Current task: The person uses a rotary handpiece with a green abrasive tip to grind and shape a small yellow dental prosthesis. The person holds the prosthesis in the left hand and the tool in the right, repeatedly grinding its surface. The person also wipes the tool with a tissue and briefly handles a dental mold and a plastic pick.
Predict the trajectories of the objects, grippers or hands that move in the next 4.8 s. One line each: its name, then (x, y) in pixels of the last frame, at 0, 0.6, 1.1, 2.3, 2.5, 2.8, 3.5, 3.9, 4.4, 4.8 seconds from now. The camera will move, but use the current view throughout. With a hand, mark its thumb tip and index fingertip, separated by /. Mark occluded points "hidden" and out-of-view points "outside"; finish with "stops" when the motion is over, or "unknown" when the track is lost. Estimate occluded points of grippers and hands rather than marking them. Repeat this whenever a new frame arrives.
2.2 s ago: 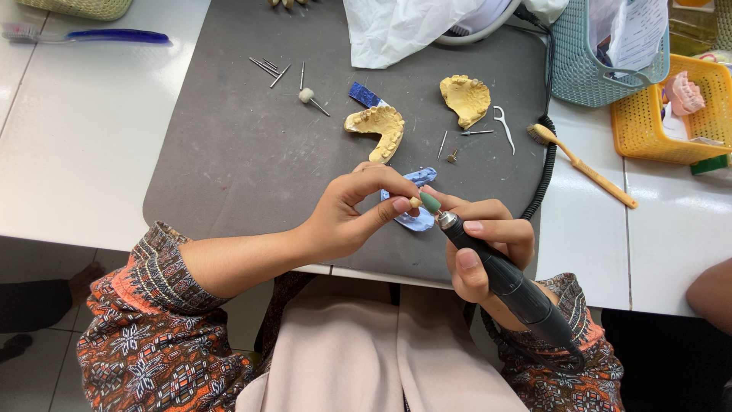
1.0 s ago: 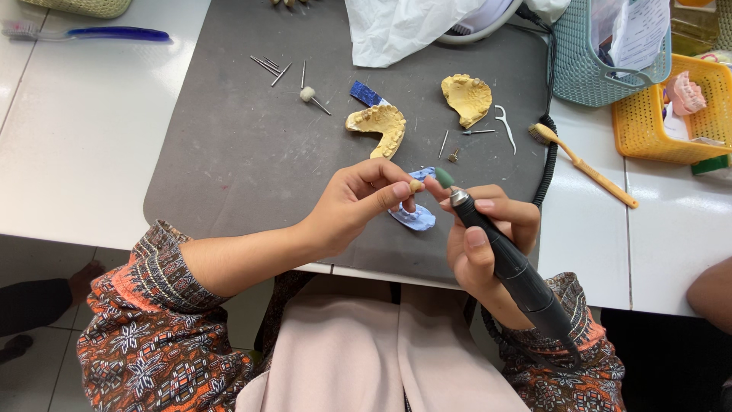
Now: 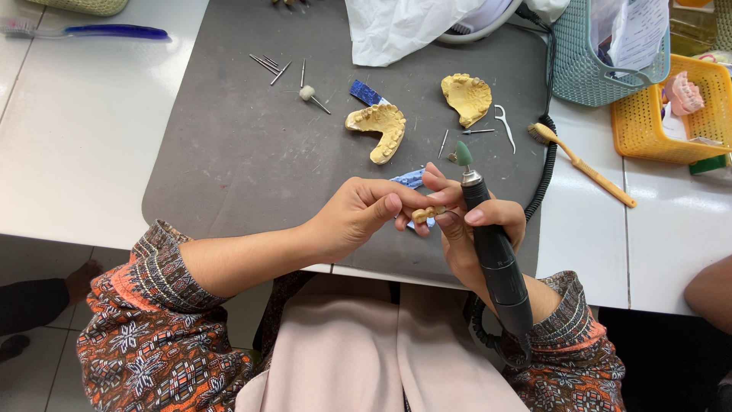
black rotary handpiece with green tip: (496, 256) (501, 256) (514, 235) (530, 212) (535, 212) (532, 209) (527, 208) (538, 207) (533, 207) (513, 203)
small yellow dental prosthesis: (424, 214) (427, 212) (460, 170) (510, 141) (519, 136) (516, 134) (511, 130) (508, 128) hidden hidden
white tissue: (395, 25) (395, 25) (395, 25) (565, 113) (502, 144) (501, 169) (488, 161) (486, 150) (489, 162) (480, 147)
left hand: (396, 199)/(436, 203) (398, 201)/(439, 205) (368, 26)/(337, 12) (482, 131)/(534, 92) (481, 107)/(497, 105) (506, 138)/(499, 135) (501, 133)/(500, 119) (493, 117)/(498, 114) (499, 129)/(500, 121) (496, 113)/(498, 115)
right hand: (444, 218)/(470, 211) (447, 220)/(476, 213) (474, 180)/(502, 176) (523, 143)/(562, 152) (527, 142)/(564, 151) (522, 143)/(555, 149) (508, 143)/(535, 143) (512, 146)/(540, 147) (510, 144)/(542, 141) (503, 141)/(520, 143)

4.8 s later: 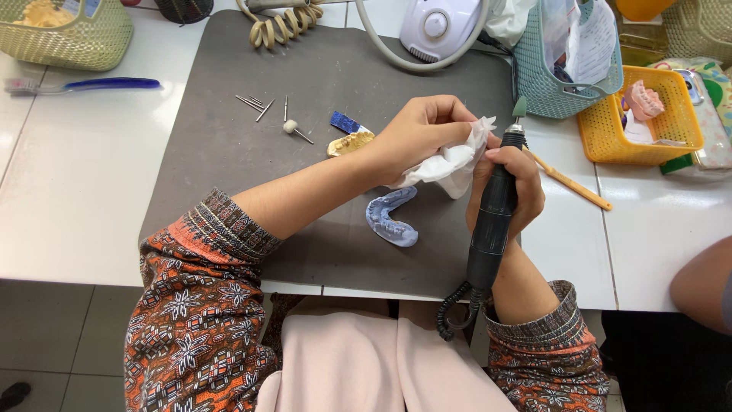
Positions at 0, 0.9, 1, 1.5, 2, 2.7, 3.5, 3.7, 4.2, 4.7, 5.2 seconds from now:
black rotary handpiece with green tip: (495, 212) (510, 213) (517, 214) (488, 254) (483, 279) (510, 297) (506, 292) (505, 291) (511, 286) stops
small yellow dental prosthesis: hidden (490, 139) (495, 140) (459, 189) (437, 212) (422, 216) stops
white tissue: (452, 162) (408, 70) stops
right hand: (479, 154)/(495, 155) (491, 150)/(515, 149) (493, 152)/(523, 150) (461, 202)/(490, 210) (458, 232)/(473, 241) (469, 251)/(477, 237) (464, 246)/(467, 231) (464, 246)/(469, 231) (468, 247)/(472, 228) stops

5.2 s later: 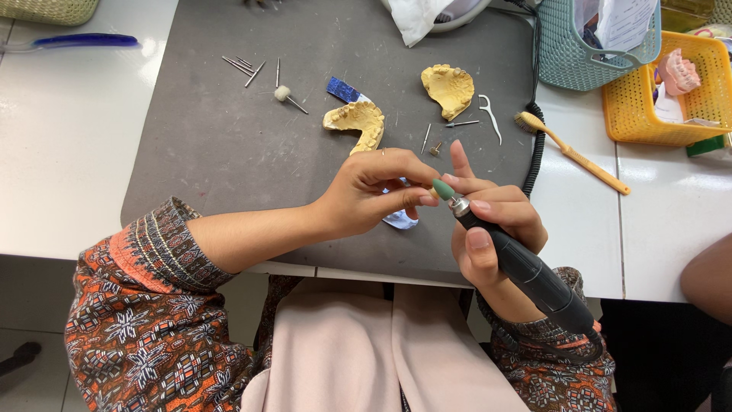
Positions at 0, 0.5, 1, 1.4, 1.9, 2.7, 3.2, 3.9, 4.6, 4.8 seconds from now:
black rotary handpiece with green tip: (525, 269) (528, 268) (526, 270) (539, 260) (529, 267) stops
right hand: (481, 230)/(482, 207) (486, 229)/(487, 206) (482, 234)/(482, 211) (504, 227)/(503, 203) (490, 238)/(488, 214) (488, 235)/(486, 210) (493, 234)/(493, 210) (490, 236)/(487, 212) (487, 234)/(484, 210) (491, 230)/(490, 207)

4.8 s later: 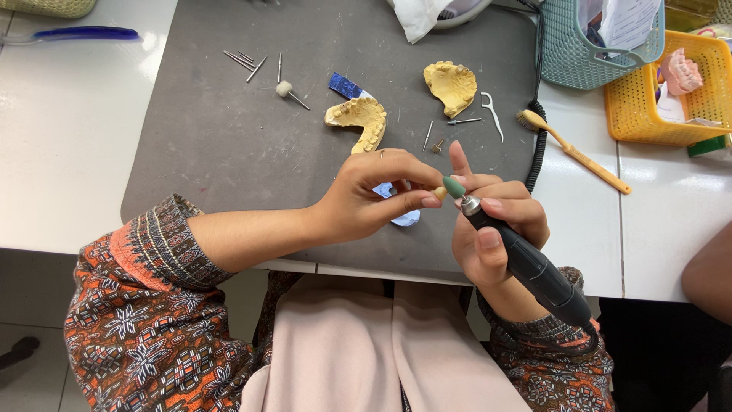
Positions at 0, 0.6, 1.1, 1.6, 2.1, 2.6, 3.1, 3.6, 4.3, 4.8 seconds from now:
right hand: (490, 229)/(489, 205) (481, 239)/(483, 212) (482, 239)/(483, 211) (484, 235)/(487, 210) (484, 242)/(483, 217) (491, 233)/(496, 206) (477, 231)/(484, 207) (477, 233)/(484, 207) stops

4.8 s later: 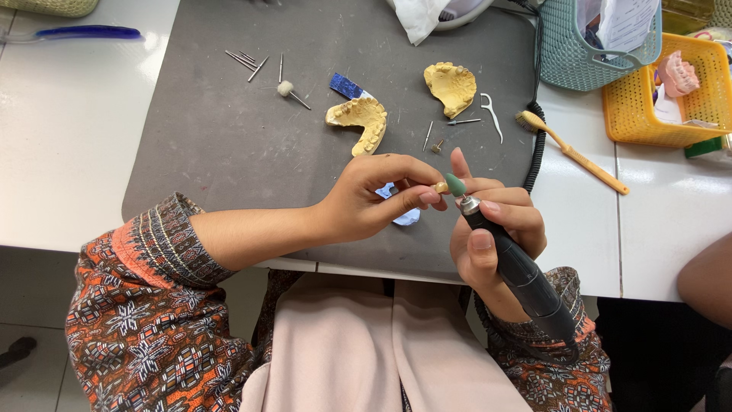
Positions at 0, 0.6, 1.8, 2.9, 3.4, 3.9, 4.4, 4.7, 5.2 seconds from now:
black rotary handpiece with green tip: (518, 271) (515, 273) (516, 274) (511, 274) (525, 272) (536, 267) (511, 284) stops
small yellow dental prosthesis: (440, 188) (440, 191) (438, 193) (440, 194) (441, 199) (442, 217) (440, 209) stops
left hand: (430, 199)/(444, 189) (430, 201)/(443, 189) (433, 211)/(428, 201) (435, 211)/(426, 204) (432, 214)/(433, 206) (431, 232)/(439, 224) (433, 226)/(429, 217) stops
right hand: (482, 232)/(487, 208) (479, 235)/(484, 211) (476, 233)/(483, 210) (474, 233)/(483, 211) (493, 235)/(503, 209) (509, 227)/(513, 202) (477, 256)/(489, 227) (473, 251)/(486, 226) (472, 249)/(484, 226)

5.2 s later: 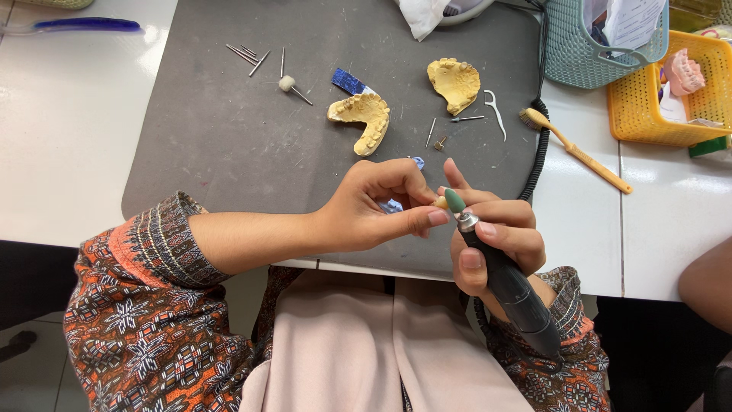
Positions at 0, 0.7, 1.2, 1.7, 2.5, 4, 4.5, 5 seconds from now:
black rotary handpiece with green tip: (510, 284) (522, 252) (517, 219) (490, 226) (488, 242) (482, 243) (481, 253) (482, 250)
small yellow dental prosthesis: (440, 203) (451, 177) (430, 154) (396, 150) (409, 165) (416, 167) (411, 178) (413, 175)
left hand: (436, 222)/(427, 213) (444, 195)/(443, 183) (430, 167)/(420, 146) (406, 157)/(390, 142) (414, 175)/(400, 167) (420, 177)/(407, 168) (418, 185)/(403, 177) (420, 183)/(401, 174)
right hand: (472, 247)/(485, 224) (495, 210)/(506, 186) (477, 173)/(488, 148) (452, 181)/(463, 159) (445, 196)/(450, 174) (443, 197)/(452, 179) (442, 213)/(451, 194) (442, 207)/(451, 188)

